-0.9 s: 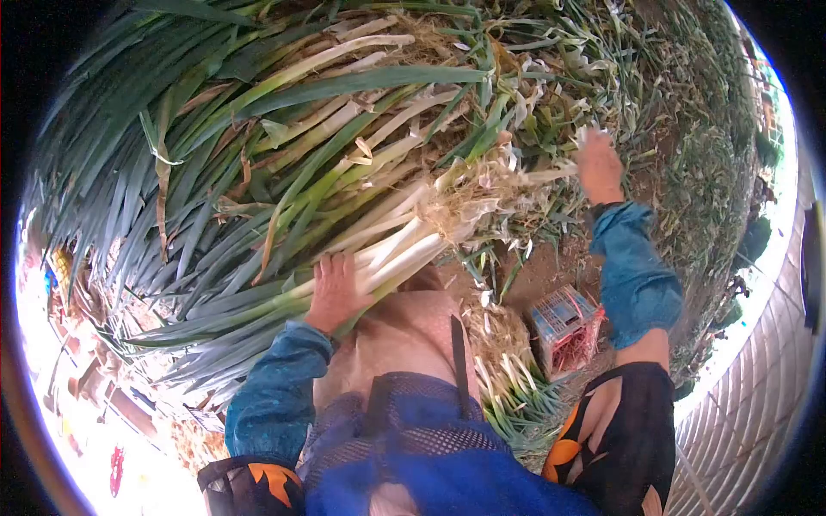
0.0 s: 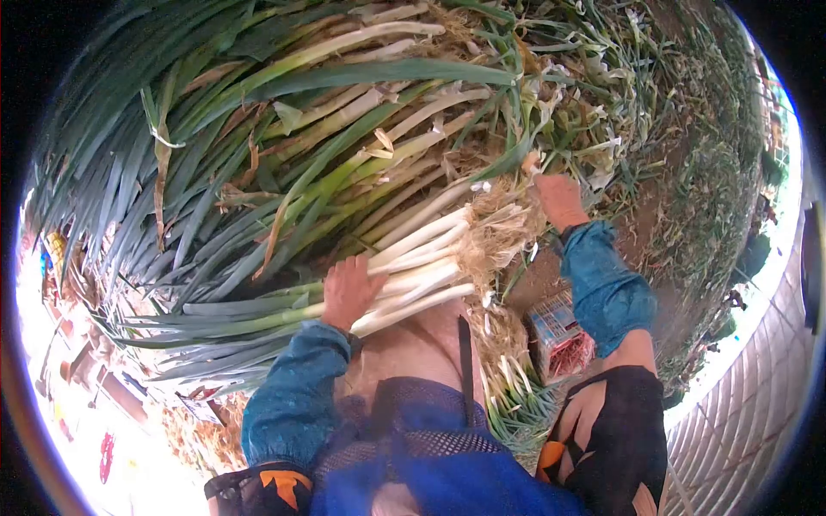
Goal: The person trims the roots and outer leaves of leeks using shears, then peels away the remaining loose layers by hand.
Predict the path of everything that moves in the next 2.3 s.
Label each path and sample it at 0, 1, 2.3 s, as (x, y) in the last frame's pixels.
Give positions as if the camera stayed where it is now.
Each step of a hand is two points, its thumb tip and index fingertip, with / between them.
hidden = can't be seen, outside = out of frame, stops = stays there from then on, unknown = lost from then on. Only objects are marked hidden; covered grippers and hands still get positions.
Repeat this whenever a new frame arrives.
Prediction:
bunch of peeled leeks: (372, 292) (351, 312) (377, 301)
left hand: (383, 273)/(362, 262) (381, 297)/(362, 283) (391, 258)/(375, 264)
right hand: (536, 189)/(541, 186) (507, 184)/(506, 176) (502, 213)/(533, 186)

